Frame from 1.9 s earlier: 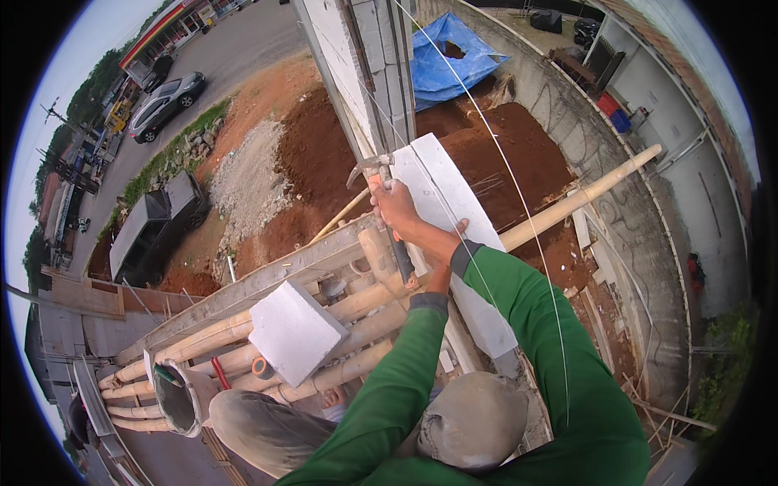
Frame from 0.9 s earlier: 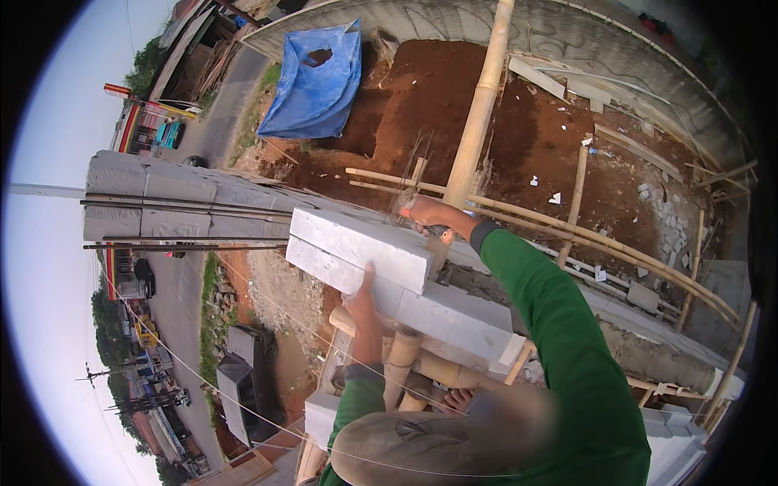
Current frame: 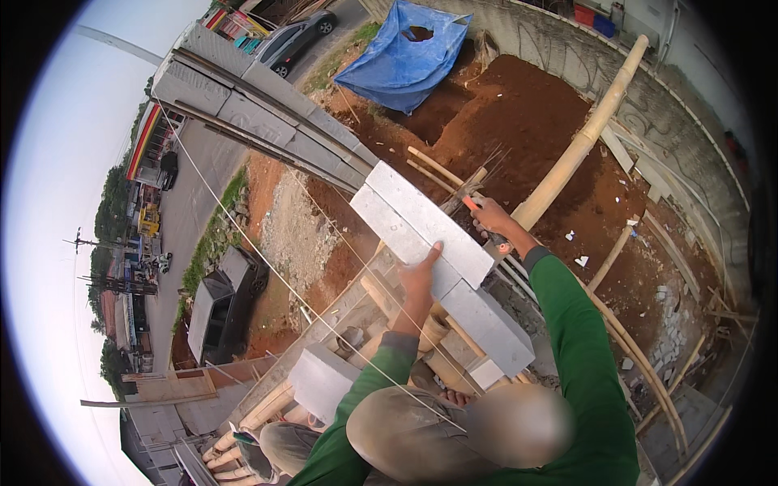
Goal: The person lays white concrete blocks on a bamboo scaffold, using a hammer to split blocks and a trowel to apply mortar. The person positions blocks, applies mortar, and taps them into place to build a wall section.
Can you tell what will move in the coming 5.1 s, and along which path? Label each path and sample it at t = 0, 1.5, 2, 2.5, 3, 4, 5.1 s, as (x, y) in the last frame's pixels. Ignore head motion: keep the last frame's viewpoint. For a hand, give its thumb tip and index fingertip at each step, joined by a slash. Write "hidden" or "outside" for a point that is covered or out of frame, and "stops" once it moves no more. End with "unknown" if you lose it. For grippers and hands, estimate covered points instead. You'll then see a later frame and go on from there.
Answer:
claw hammer with orange and black handle: (483, 219) (506, 215) (508, 218) (488, 237) (481, 240) (493, 248) (484, 237)
white concrete block: (430, 221) (439, 208) (448, 204) (435, 212) (433, 210) (436, 220) (429, 226)
left hand: (438, 245)/(411, 247) (436, 234)/(417, 246) (433, 246)/(422, 249) (430, 258)/(419, 251) (401, 235)/(367, 231) (406, 179)/(368, 168) (439, 224)/(432, 203)
right hand: (470, 219)/(464, 208) (482, 226)/(504, 221) (482, 230)/(499, 219) (464, 251)/(483, 237) (461, 257)/(478, 239) (472, 266)/(485, 242) (471, 247)/(484, 248)

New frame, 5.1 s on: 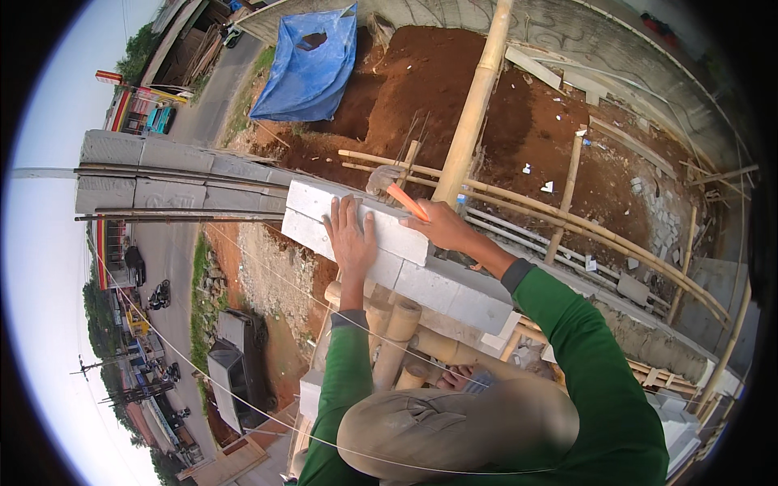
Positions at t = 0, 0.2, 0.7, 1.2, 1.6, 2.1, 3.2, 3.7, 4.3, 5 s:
claw hammer with orange and black handle: (416, 209) (441, 185) (424, 201) (425, 209) (433, 204) (410, 90) (660, 344) (546, 263) (496, 208) (447, 147)
white concrete block: (361, 221) (363, 222) (364, 221) (365, 220) (362, 218) (362, 204) (405, 208) (363, 214) stops
left hand: (367, 215)/(353, 198) (368, 218)/(356, 201) (367, 219)/(357, 201) (366, 218)/(356, 201) (372, 216)/(361, 200) (383, 204)/(369, 190) (378, 201)/(365, 185) (376, 209)/(363, 192) (376, 213)/(364, 197) (369, 222)/(359, 203)
right hand: (406, 224)/(422, 219) (428, 189)/(439, 195) (413, 195)/(404, 183) (415, 204)/(408, 192) (418, 204)/(411, 191) (407, 108)/(388, 90) (639, 336)/(651, 315) (536, 265)/(540, 273) (489, 207)/(488, 203) (442, 150)/(442, 148)

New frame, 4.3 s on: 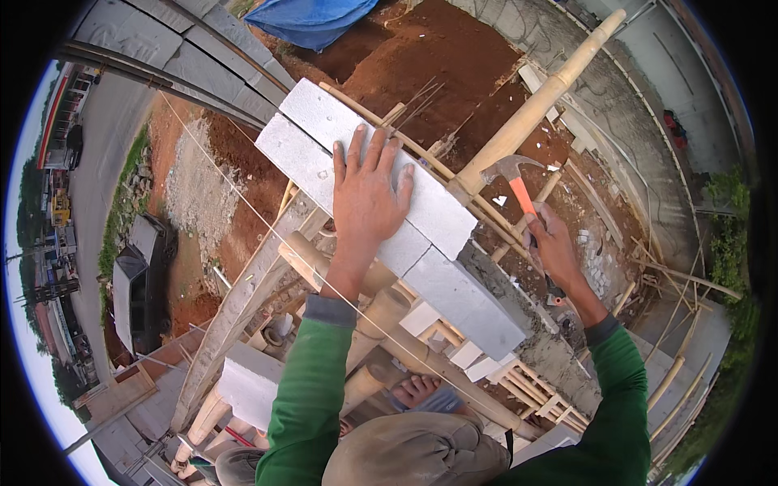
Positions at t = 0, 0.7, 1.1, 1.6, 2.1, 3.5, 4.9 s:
claw hammer with orange and black handle: (531, 221) (491, 130) (489, 124) (489, 124) (496, 120) (500, 165) (474, 156)
white concrete block: (379, 164) (386, 168) (387, 166) (384, 166) (380, 168) (404, 154) (387, 163)
left hand: (406, 167)/(395, 140) (390, 174)/(385, 145) (390, 178)/(377, 153) (389, 180)/(383, 151) (405, 170)/(394, 143) (416, 155)/(402, 128) (396, 158)/(388, 130)
right hand: (528, 218)/(522, 211) (484, 131)/(486, 128) (482, 125)/(486, 119) (483, 125)/(486, 121) (490, 121)/(494, 109) (480, 167)/(472, 147) (465, 153)/(458, 132)

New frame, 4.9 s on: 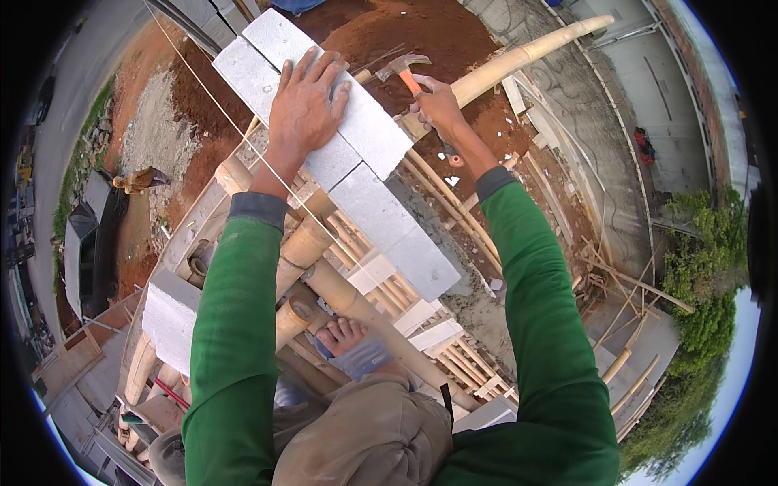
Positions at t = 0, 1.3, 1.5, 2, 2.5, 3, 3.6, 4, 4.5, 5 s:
claw hammer with orange and black handle: (424, 103) (421, 122) (421, 118) (466, 135) (578, 429) (436, 378) (405, 344) (366, 245) stops
white concrete block: (333, 90) (331, 89) (334, 84) (335, 74) (342, 75) (337, 74) (335, 79) stops
left hand: (342, 85)/(340, 60) (349, 84)/(347, 60) (351, 83)/(348, 59) (364, 83)/(358, 62) (364, 82)/(365, 65) (369, 145)/(360, 64) (328, 143)/(357, 65) stops
right hand: (415, 97)/(411, 80) (409, 115)/(404, 100) (413, 110)/(408, 95) (464, 122)/(461, 115) (586, 401)/(583, 368) (424, 367)/(427, 357) (394, 330)/(395, 310) (373, 250)/(357, 216) (370, 243)/(360, 214) (370, 242)/(363, 208)

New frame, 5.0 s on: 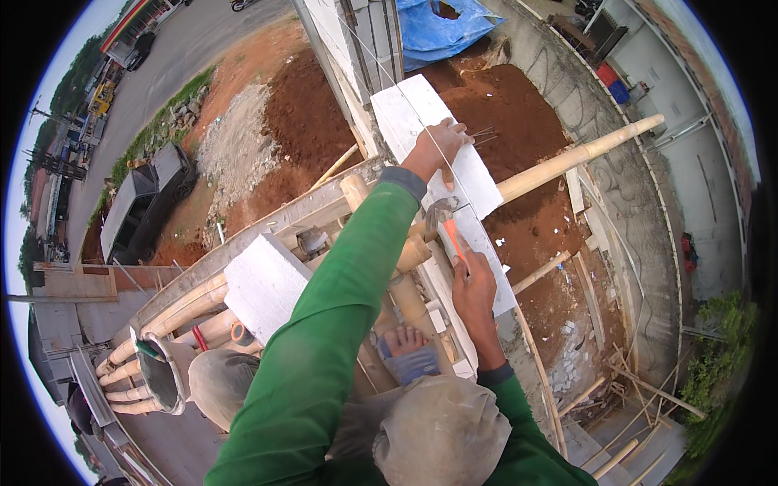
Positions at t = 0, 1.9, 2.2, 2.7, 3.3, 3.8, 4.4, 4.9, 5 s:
claw hammer with orange and black handle: (462, 255) (510, 253) (479, 303) (373, 335) (358, 294) stops
right hand: (460, 262)/(461, 236) (507, 250)/(512, 235) (468, 296)/(471, 287) (358, 291)/(371, 278) (392, 317)/(396, 303) (426, 346)/(430, 342) (444, 254)/(471, 226) (419, 207)/(460, 161) (422, 207)/(460, 161)

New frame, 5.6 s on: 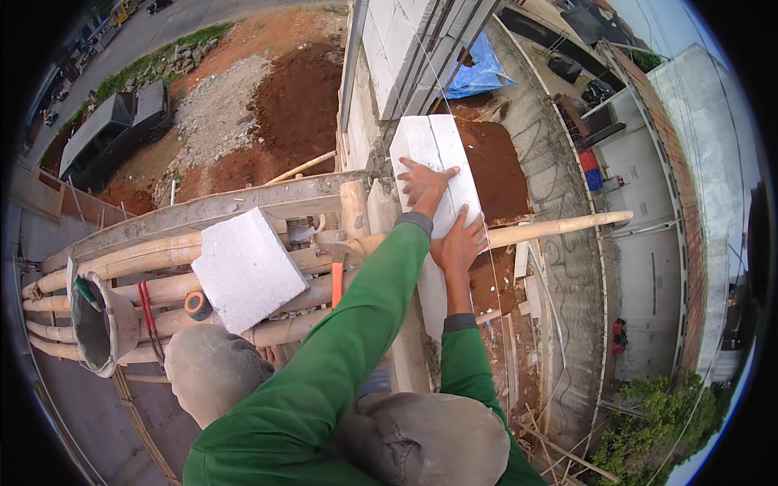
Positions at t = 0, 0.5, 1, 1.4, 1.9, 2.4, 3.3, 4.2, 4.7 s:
white concrete block: (459, 177) (459, 171) (460, 169) (460, 179) (459, 180) (461, 175) (460, 171) (458, 181) (466, 195)
left hand: (455, 171)/(398, 161) (458, 173)/(406, 163) (457, 173)/(404, 163) (456, 173)/(403, 163) (454, 174)/(401, 164) (379, 211)/(372, 203) (407, 336)/(424, 314) (368, 204)/(389, 183) (410, 204)/(456, 184)
right hand: (425, 236)/(469, 206) (430, 242)/(474, 211) (469, 184)/(481, 195) (439, 208)/(475, 188) (426, 222)/(465, 190) (425, 222)/(467, 188) (426, 216)/(466, 183) (417, 219)/(461, 186) (418, 223)/(459, 195)

